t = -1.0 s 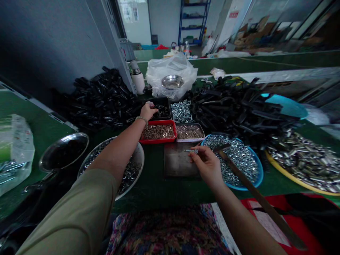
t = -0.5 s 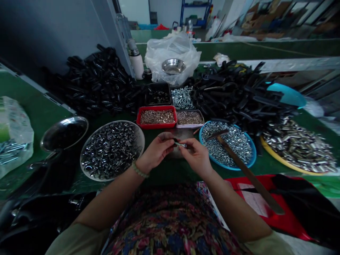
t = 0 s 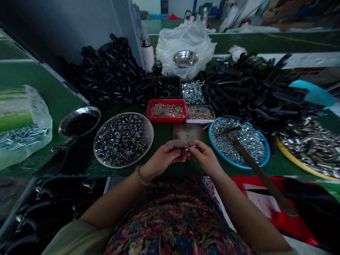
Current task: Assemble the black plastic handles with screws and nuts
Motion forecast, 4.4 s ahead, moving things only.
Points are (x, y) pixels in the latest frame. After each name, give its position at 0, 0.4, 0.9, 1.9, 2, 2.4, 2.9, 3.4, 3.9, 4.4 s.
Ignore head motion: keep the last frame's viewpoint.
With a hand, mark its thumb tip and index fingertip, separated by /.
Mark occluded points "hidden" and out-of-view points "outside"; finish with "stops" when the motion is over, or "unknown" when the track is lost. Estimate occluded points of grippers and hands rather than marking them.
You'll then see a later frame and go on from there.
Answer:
silver screw: (190, 148) (176, 144) (182, 151) (233, 152) (247, 152) (236, 150) (216, 146) (203, 142) (200, 141) (196, 137)
small black plastic cap: (184, 151) (179, 150) (186, 158) (235, 161) (250, 161) (239, 158) (223, 150) (209, 149) (205, 146) (201, 143)
small silver nut: hidden hidden hidden hidden (239, 141) (228, 138) (212, 142) (200, 140) (198, 139) (195, 135)
left hand: (183, 149)/(186, 145) (163, 137)/(165, 132) (171, 138)/(169, 134) (233, 153)/(239, 138) (231, 151)/(241, 146) (227, 142)/(228, 138) (211, 144)/(211, 143) (199, 134)/(203, 122) (142, 97)/(139, 92) (138, 97)/(128, 84)
right hand: (189, 148)/(187, 145) (181, 150)/(179, 147) (190, 163)/(182, 159) (238, 164)/(235, 156) (250, 164)/(250, 157) (240, 160)/(238, 155) (223, 152)/(218, 147) (210, 150)/(208, 146) (207, 146)/(205, 143) (203, 144)/(202, 141)

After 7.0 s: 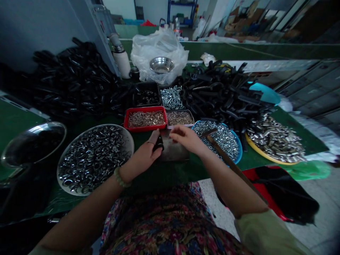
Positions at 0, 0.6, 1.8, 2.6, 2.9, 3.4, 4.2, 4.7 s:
glossy black handle body: (158, 144) (169, 143) (170, 144) (173, 140) (166, 132) (169, 132) (169, 137) (168, 140)
left hand: (166, 150)/(167, 133) (169, 151)/(172, 139) (170, 150)/(169, 137) (174, 142)/(176, 137) (165, 125)/(167, 123) (177, 134)/(170, 122) (166, 127)/(169, 126) (166, 132)/(166, 128)
right hand: (166, 135)/(167, 134) (159, 113)/(155, 115) (209, 142)/(211, 136) (205, 139)/(206, 133) (274, 133)/(270, 133) (276, 131)/(271, 127) (276, 121)/(278, 123) (264, 132)/(267, 125)

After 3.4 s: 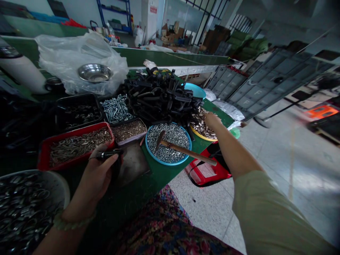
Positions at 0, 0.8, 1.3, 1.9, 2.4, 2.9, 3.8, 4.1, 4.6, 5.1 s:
glossy black handle body: (110, 156) (112, 162) (114, 165) (114, 166) (112, 167) (107, 166) (98, 173) (95, 176) (93, 171) (95, 173)
silver metal sleeve: hidden hidden hidden (207, 113) (207, 115) (189, 124) (97, 172) (96, 172) (86, 163) (83, 165)
curved black lever handle: hidden hidden hidden hidden hidden hidden hidden hidden (131, 113) (153, 117)
left hand: (120, 155)/(111, 142) (104, 152)/(110, 148) (107, 157)/(110, 151) (109, 159)/(110, 152) (110, 161)/(108, 154) (114, 167)/(104, 152) (113, 169)/(96, 150) (109, 172)/(97, 150) (103, 164)/(107, 160) (96, 166)/(100, 168)
right hand: (206, 120)/(204, 117) (204, 113)/(206, 114) (200, 122)/(201, 116) (205, 117)/(206, 112) (204, 112)/(209, 109) unknown

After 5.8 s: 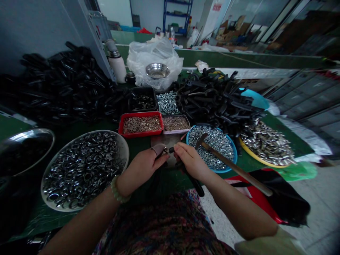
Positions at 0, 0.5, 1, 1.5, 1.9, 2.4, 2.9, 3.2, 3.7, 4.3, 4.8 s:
wooden-handled hammer: (233, 166) (233, 166) (233, 166) (233, 166) (233, 166) (233, 166) (233, 166) (233, 166) (228, 162) (205, 153) (202, 152)
curved black lever handle: (189, 174) (174, 167) (161, 145) (159, 148) (159, 148) (159, 148) (164, 147) (164, 146) (167, 144) (163, 145) (161, 146)
small copper rivet: hidden hidden (150, 118) (173, 133) (159, 137) (157, 134) (173, 150) (172, 149) hidden hidden hidden
small copper rivet: hidden hidden hidden hidden (145, 115) (148, 139) (159, 149) (159, 150) hidden hidden hidden
left hand: (167, 155)/(163, 158) (167, 154)/(167, 151) (159, 153)/(163, 151) (145, 121)/(148, 120) (143, 119)/(146, 116) (149, 139)/(146, 128) (158, 150)/(159, 137) (158, 149)/(163, 135) (166, 149)/(168, 151) (161, 159)/(167, 148) (161, 159)/(165, 147)
right hand: (173, 146)/(177, 157) (173, 143)/(170, 154) (152, 122)/(151, 123) (173, 133)/(170, 133) (160, 139)/(158, 139) (160, 139)/(157, 138) (175, 148)/(175, 150) (175, 152)/(174, 151) (209, 152)/(211, 148) (194, 150)/(188, 145) (185, 147)/(180, 142)

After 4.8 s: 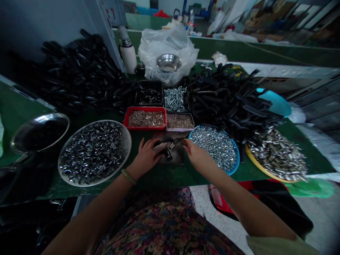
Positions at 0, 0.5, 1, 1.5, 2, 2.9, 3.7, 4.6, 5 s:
wooden-handled hammer: (197, 158) (213, 165) (228, 164) (228, 164) (228, 164) (228, 164) (228, 164) (209, 162) (211, 162)
glossy black handle body: (165, 152) (164, 152) (163, 145) (160, 149) (160, 149) (162, 147) stops
silver metal sleeve: (171, 147) (170, 146) (170, 139) hidden hidden (169, 140) stops
curved black lever handle: (162, 142) (165, 140) (172, 152) (172, 153) (172, 153) (171, 155) stops
left hand: (160, 155)/(166, 143) (159, 156)/(165, 146) (163, 147)/(161, 149) (180, 116)/(179, 118) (175, 119)/(178, 117) (167, 146)/(165, 146) (165, 152)/(167, 148) stops
right hand: (185, 147)/(181, 141) (206, 148)/(206, 141) (185, 124)/(186, 124) (185, 119)/(185, 119) (182, 121)/(182, 120) (181, 120)/(181, 119) (174, 136)/(173, 137) (194, 141)/(193, 134) (205, 150)/(203, 142)

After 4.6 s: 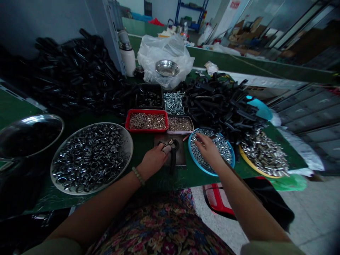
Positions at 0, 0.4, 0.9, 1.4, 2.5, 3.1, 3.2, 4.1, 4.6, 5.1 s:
wooden-handled hammer: (217, 161) (217, 162) (195, 151) (205, 162) (201, 159) (209, 172) (210, 173) (229, 166) stops
short copper-colored punch: (186, 137) (186, 137) (186, 137) (186, 137) (186, 137) (186, 137) (186, 137) (186, 137) (185, 135) (180, 143)
left hand: (167, 155)/(169, 150) (167, 156)/(168, 152) (167, 155)/(168, 151) (157, 127)/(157, 121) (166, 121)/(170, 119) (172, 148)/(171, 148) (172, 148)/(170, 148) (169, 152)/(171, 150) stops
right hand: (195, 143)/(193, 137) (206, 151)/(203, 143) (186, 144)/(182, 135) (190, 155)/(187, 145) (185, 146)/(182, 139) (195, 153)/(193, 145) (196, 153)/(193, 146) (204, 146)/(204, 141) (186, 136)/(185, 136) (181, 143)/(181, 142)

